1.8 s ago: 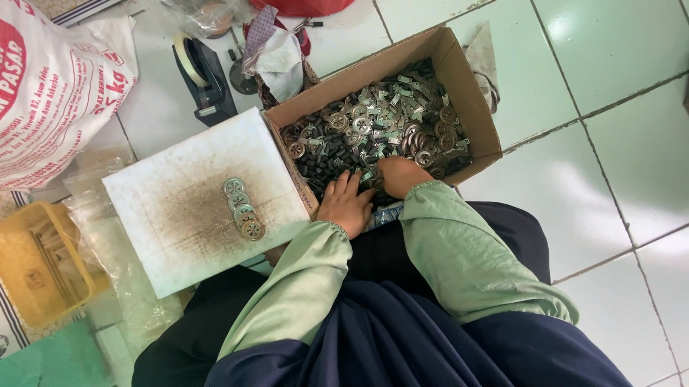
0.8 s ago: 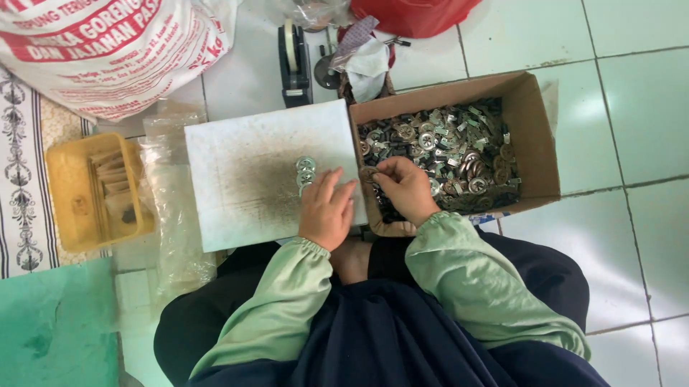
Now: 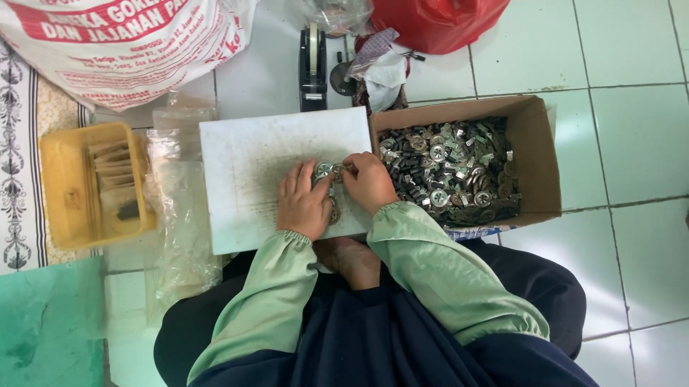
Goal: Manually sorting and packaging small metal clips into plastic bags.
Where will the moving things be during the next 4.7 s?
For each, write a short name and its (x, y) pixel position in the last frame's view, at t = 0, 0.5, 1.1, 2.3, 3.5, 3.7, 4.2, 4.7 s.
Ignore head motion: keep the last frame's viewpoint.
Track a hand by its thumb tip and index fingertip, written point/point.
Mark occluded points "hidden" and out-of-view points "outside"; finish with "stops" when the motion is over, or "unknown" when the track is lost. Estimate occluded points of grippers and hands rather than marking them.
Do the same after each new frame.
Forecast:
bronze round metal clip: (338, 173) (355, 177) stops
silver round metal clip: hidden hidden (452, 158) (347, 187) (355, 188) stops
silver round metal clip: hidden hidden hidden hidden (453, 200) (453, 201) (455, 203) (346, 202)
left hand: (327, 197)/(333, 176) (431, 194)/(437, 177) (426, 195)/(433, 173) (343, 224)/(342, 194) (435, 223)/(437, 208) (434, 221)/(437, 206) (441, 230)/(451, 209) (331, 226)/(339, 207)
right hand: (344, 174)/(345, 163) (453, 164)/(453, 157) (450, 164)/(451, 157) (352, 191)/(353, 178) (454, 204)/(462, 192) (455, 206)/(458, 193) (463, 200)/(460, 196) (355, 204)/(357, 200)

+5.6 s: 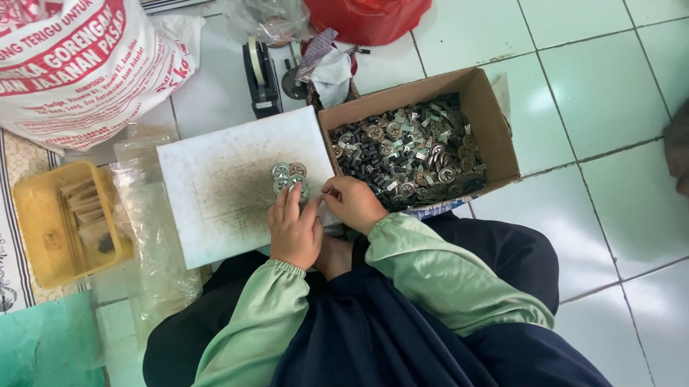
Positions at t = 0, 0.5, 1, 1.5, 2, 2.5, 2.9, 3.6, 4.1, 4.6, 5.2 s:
silver round metal clip: hidden hidden hidden (399, 184) (411, 192) (357, 216) (316, 208) (311, 205) stops
silver round metal clip: hidden hidden hidden hidden hidden (388, 184) (388, 184) (388, 184) (389, 182) (392, 193) (325, 219)
left hand: (317, 218)/(321, 198) (405, 211)/(404, 202) (405, 214)/(400, 202) (392, 221)/(392, 198) (381, 244)/(380, 222) (351, 248)/(353, 220) (315, 240)/(312, 216) (351, 240)/(350, 214) (396, 225)/(386, 204) (396, 235)/(396, 203) (320, 254)/(311, 225)
right hand: (328, 196)/(325, 190) (420, 186)/(418, 180) (418, 191)/(413, 188) (407, 188)/(406, 177) (404, 197)/(406, 190) (364, 217)/(367, 210) (324, 207)/(324, 201) (356, 209)/(353, 199) (392, 190)/(397, 174) (400, 197)/(402, 189) (332, 225)/(336, 217)

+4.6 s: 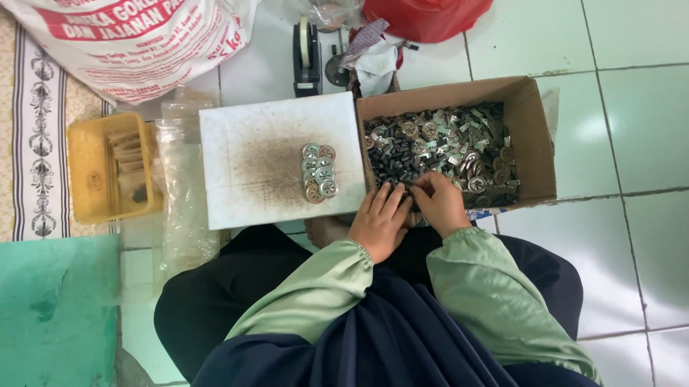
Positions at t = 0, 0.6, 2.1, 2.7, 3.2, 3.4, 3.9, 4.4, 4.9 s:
silver round metal clip: (408, 187) (338, 201) hidden hidden hidden hidden hidden hidden hidden
clear plastic bag: (183, 193) (183, 193) (183, 193) (183, 193) (187, 187) (181, 188) (240, 212) (301, 220) (314, 242)
left hand: (405, 227)/(410, 196) (328, 232)/(324, 202) (239, 264)/(237, 247) (183, 244)/(184, 251) (183, 240)/(186, 243) (171, 241)/(173, 243) (156, 243)/(167, 240) (228, 267)/(221, 260) (211, 283)/(223, 282)
right hand: (415, 192)/(418, 185) (344, 208)/(349, 201) (294, 229)/(290, 224) (199, 156)/(197, 149) (190, 146)/(190, 140) (195, 137)/(192, 135) (306, 159)/(309, 155) (397, 188)/(396, 192) (404, 200)/(406, 202)

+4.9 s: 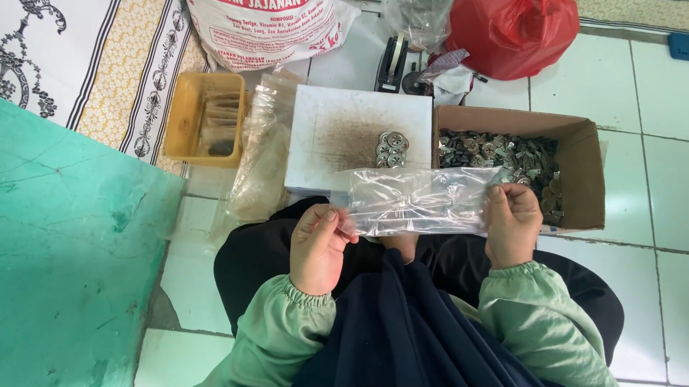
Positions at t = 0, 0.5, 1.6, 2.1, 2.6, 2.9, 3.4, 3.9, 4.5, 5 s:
silver round metal clip: (398, 177) (398, 177) (398, 177) (398, 177) (398, 177) (398, 177) (402, 181) (399, 183) (412, 180) (404, 181)
clear plastic bag: (420, 202) (420, 229) (439, 228) (446, 227) (438, 219) (410, 180) (388, 149) (384, 145) (393, 163) (393, 215)
left hand: (335, 211)/(341, 215) (393, 274)/(393, 272) (388, 272)/(406, 249) (383, 270)/(392, 253) (383, 252)/(394, 237) (386, 234)/(386, 222) (369, 209)/(379, 195) (368, 208)/(382, 191) (368, 208)/(387, 191) (373, 235)/(391, 219)
right hand: (497, 188)/(498, 189) (413, 292)/(398, 283) (414, 280)/(407, 268) (415, 269)/(412, 254) (416, 268)/(412, 251) (407, 254)/(399, 241) (412, 184)/(408, 170) (403, 189)/(398, 171) (414, 182)/(412, 170) (404, 185)/(403, 175)

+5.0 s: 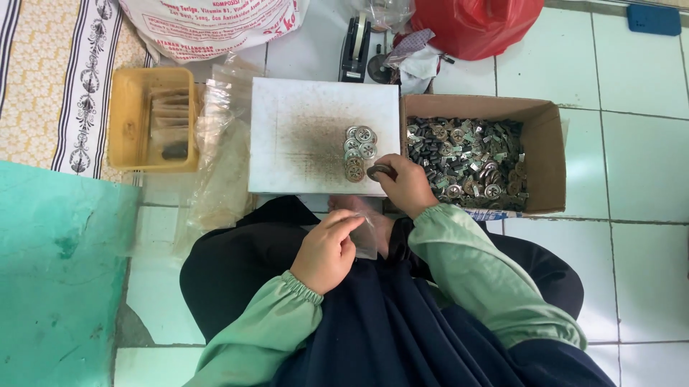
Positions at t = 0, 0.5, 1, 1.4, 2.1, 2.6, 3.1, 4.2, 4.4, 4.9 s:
silver round metal clip: (379, 170) (371, 168) (371, 170) (373, 177) (364, 244) hidden hidden hidden hidden hidden
bronze round metal clip: (354, 172) (354, 172) (354, 172) (354, 172) (354, 172) (354, 172) (357, 182) (356, 171) (356, 172) (367, 242)
clear plastic bag: (360, 235) (356, 226) (369, 255) (356, 260) (362, 244) (359, 249) (352, 249) (363, 254) (361, 256) (371, 247)
left hand: (346, 236)/(365, 218) (339, 228)/(359, 209) (345, 266)/(369, 237) (326, 261)/(354, 239) (340, 239)/(362, 222) (333, 252)/(358, 233) (330, 253)/(351, 230) (337, 256)/(363, 235) (337, 259)/(360, 237) (347, 245)/(370, 226)
right hand: (379, 175)/(377, 163) (380, 176)/(380, 168) (398, 182)/(395, 173) (373, 182)/(376, 167) (379, 232)/(375, 224) (379, 187)/(375, 178) (360, 189)/(359, 175) (354, 181)/(358, 163) (354, 180)/(357, 163) (380, 233)/(379, 224)

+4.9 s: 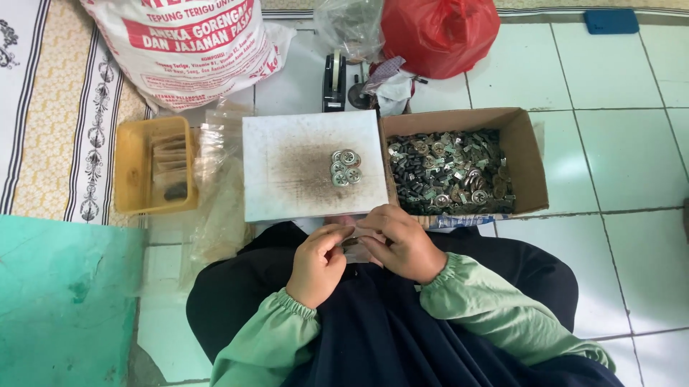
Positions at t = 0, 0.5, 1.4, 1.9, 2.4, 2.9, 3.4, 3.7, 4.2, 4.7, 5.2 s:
silver round metal clip: (353, 175) (350, 177) (357, 188) (380, 255) hidden hidden hidden hidden hidden hidden hidden
clear plastic bag: (357, 247) (374, 263) (368, 254) (382, 261) (374, 266) (357, 254) (345, 257) (348, 265) (350, 263) (364, 257) (358, 237)
left hand: (336, 250)/(355, 229) (347, 271)/(368, 248) (349, 262)/(366, 242) (359, 260)/(379, 241) (356, 265)/(372, 246) (332, 264)/(350, 250) (346, 258)/(341, 252) (330, 261)/(343, 246) (333, 268)/(346, 242) (345, 264)/(361, 242) (339, 242)/(355, 221)
right hand: (363, 233)/(360, 224) (362, 183)/(362, 176) (367, 194)/(367, 186) (399, 261)/(396, 253) (382, 266)/(378, 255) (378, 280)/(367, 266) (361, 292)/(354, 288) (368, 288)/(362, 283) (372, 281)/(363, 277) (366, 184)/(364, 179) (348, 160)/(354, 148)

